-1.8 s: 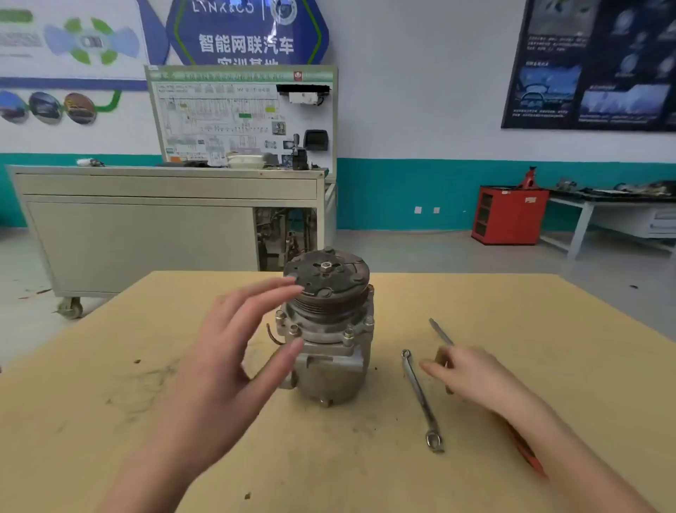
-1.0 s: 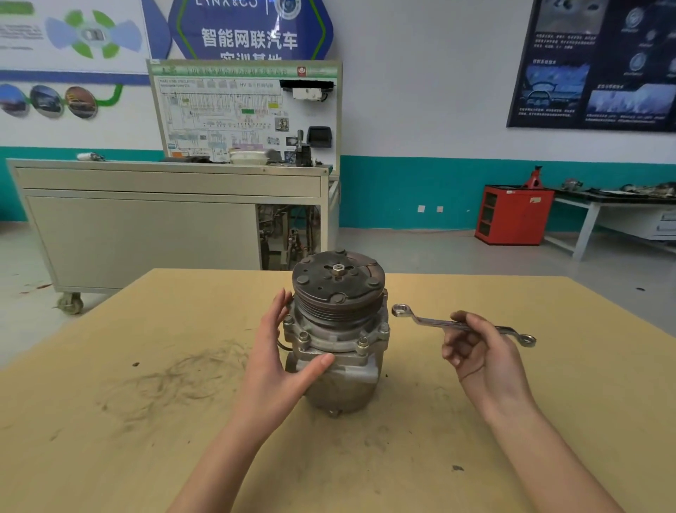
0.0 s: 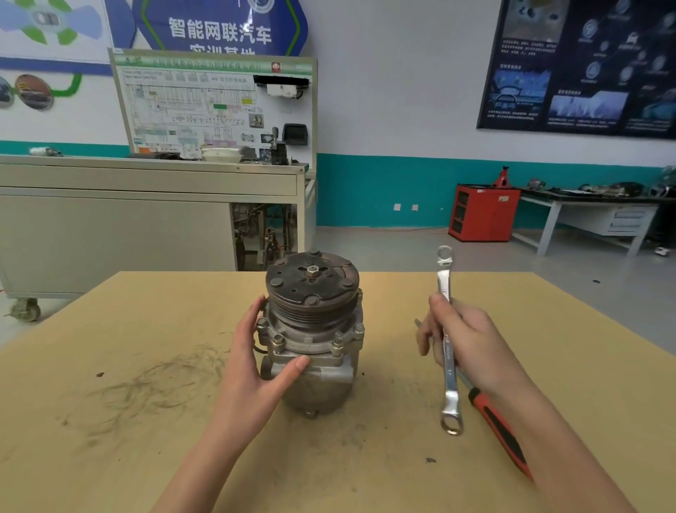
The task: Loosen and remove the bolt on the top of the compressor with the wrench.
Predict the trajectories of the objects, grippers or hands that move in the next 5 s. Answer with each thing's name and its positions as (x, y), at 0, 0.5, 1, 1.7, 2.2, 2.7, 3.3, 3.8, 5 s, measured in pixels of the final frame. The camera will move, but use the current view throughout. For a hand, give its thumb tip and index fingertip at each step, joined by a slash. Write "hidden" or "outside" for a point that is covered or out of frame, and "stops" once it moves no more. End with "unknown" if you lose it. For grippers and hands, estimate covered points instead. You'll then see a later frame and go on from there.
silver double-ended ring wrench: (448, 341) (451, 384) (488, 338) (416, 386) (415, 395) (423, 398) (428, 416) (472, 483) (473, 481)
grey metal compressor with pulley: (313, 332) (310, 333) (310, 333) (311, 337) (311, 341) (313, 348) (312, 362) (320, 403) (321, 408)
left hand: (308, 362)/(266, 296) (306, 358)/(263, 295) (308, 358)/(265, 295) (309, 357)/(267, 296) (321, 342)/(301, 277) (332, 340)/(278, 278) (321, 369)/(283, 289) (329, 411)/(278, 308) (326, 401)/(269, 322)
right hand: (424, 294)/(423, 339) (426, 359)/(414, 372) (468, 327)/(434, 333) (380, 363)/(365, 347) (379, 358)/(362, 359) (389, 363)/(372, 360) (392, 375)/(375, 375) (417, 434)/(420, 437) (451, 437)/(425, 449)

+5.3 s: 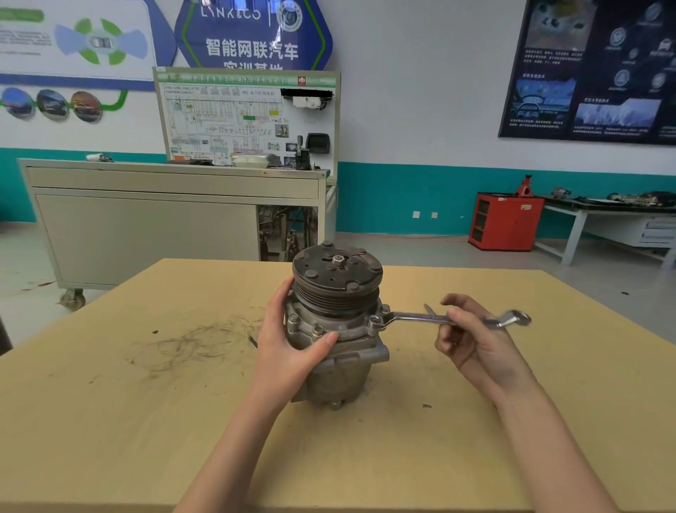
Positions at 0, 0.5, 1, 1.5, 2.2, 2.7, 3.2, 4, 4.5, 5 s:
silver double-ended ring wrench: (449, 319) (473, 309) (429, 387) (421, 296) (431, 364) (426, 301) (438, 336) (430, 300) (431, 362) (452, 322)
left hand: (340, 333)/(299, 274) (338, 335)/(297, 272) (287, 326)/(277, 293) (308, 346)/(285, 299) stops
right hand: (444, 310)/(438, 304) (459, 295)/(442, 303) (416, 365)/(393, 352) (427, 288)/(423, 283) (415, 346)/(392, 338) (428, 294)/(427, 288) (418, 321)/(401, 317) (433, 293)/(425, 290) (408, 339)/(392, 329) (443, 312)/(435, 311)

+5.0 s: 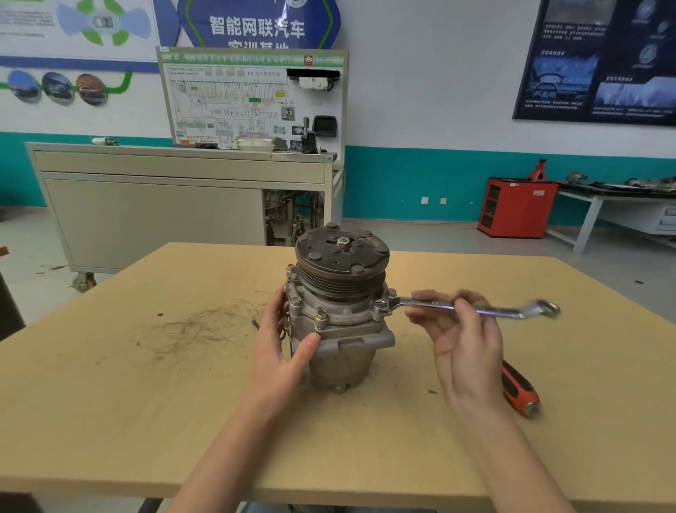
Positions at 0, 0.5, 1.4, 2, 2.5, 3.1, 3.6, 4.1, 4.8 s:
silver double-ended ring wrench: (462, 308) (467, 294) (435, 280) (440, 333) (428, 364) (441, 270) (413, 360) (426, 278) (414, 353)
right hand: (452, 298)/(443, 296) (445, 277)/(422, 284) (434, 272)/(433, 273) (412, 312)/(398, 307) (407, 335)/(392, 328) (453, 252)/(428, 263) (390, 339)/(389, 321) (427, 267)/(423, 267) (389, 329)/(387, 320)

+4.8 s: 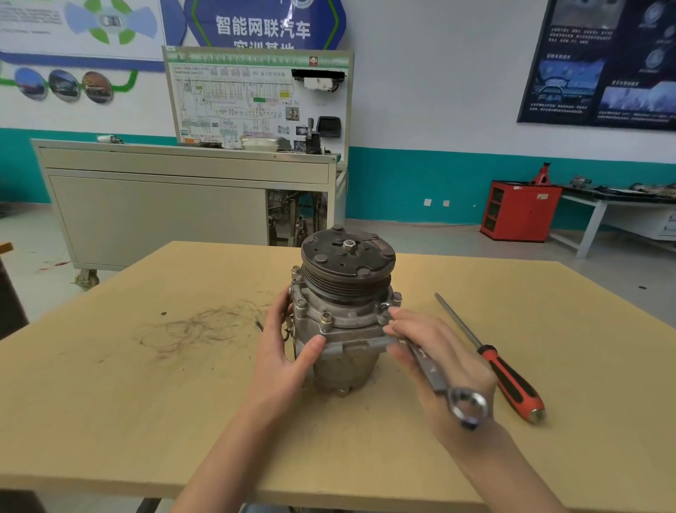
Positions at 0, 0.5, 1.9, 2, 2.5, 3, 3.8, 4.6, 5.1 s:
silver double-ended ring wrench: (420, 358) (454, 291) (432, 271) (456, 267) (422, 356) (438, 278) (438, 368) (444, 270) (419, 353)
right hand: (395, 334)/(392, 324) (450, 280)/(445, 281) (437, 255)/(422, 263) (455, 251)/(431, 265) (398, 331)/(395, 320) (436, 266)/(429, 273) (413, 337)/(407, 323) (440, 256)/(428, 264) (395, 325)/(397, 317)

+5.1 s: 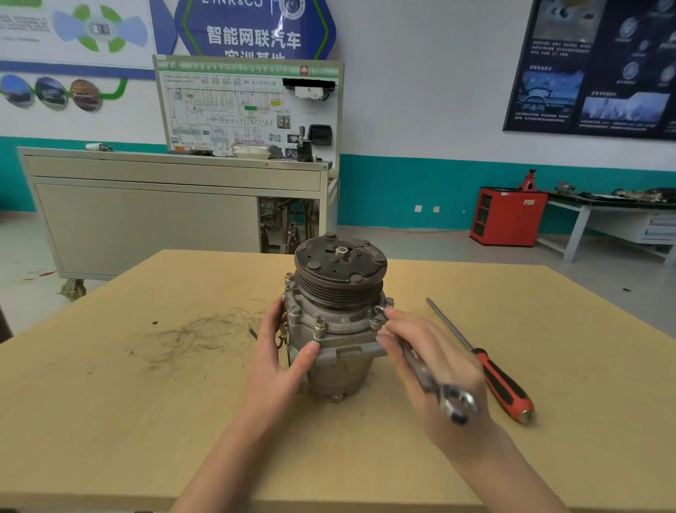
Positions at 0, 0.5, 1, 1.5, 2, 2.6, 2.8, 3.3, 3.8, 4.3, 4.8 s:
silver double-ended ring wrench: (411, 356) (424, 281) (421, 322) (444, 294) (454, 314) (440, 373) (442, 293) (449, 322) (459, 352) (464, 278) (400, 385)
right hand: (387, 329)/(389, 322) (421, 270)/(414, 267) (403, 308)/(388, 303) (438, 284)/(432, 284) (426, 300)/(404, 297) (413, 340)/(392, 335) (437, 282)/(428, 284) (420, 302)/(400, 303) (431, 321)/(410, 325) (459, 262)/(436, 274) (379, 350)/(385, 331)

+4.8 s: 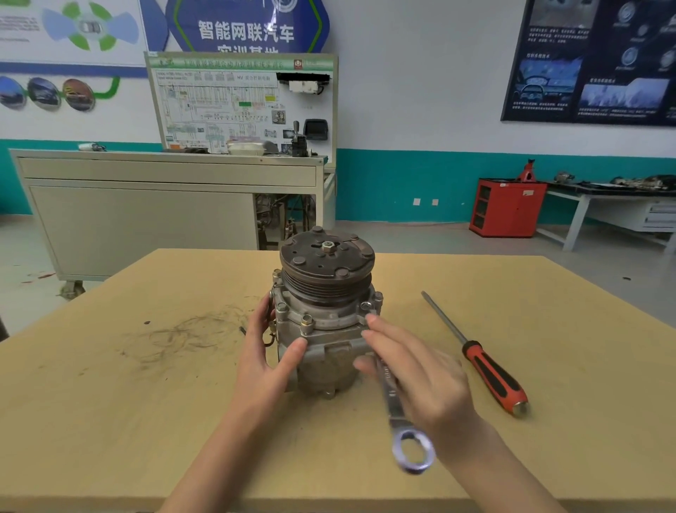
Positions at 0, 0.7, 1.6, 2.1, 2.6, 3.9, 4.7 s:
silver double-ended ring wrench: (387, 381) (401, 285) (317, 380) (272, 357) (353, 375) (432, 270) (402, 360)
left hand: (302, 339)/(270, 289) (295, 338)/(274, 280) (336, 345)/(277, 283) unknown
right hand: (364, 345)/(372, 326) (401, 274)/(381, 280) (319, 335)/(324, 329) (298, 322)/(299, 323) (325, 332)/(332, 328) (395, 257)/(367, 264) (366, 320)/(341, 325)

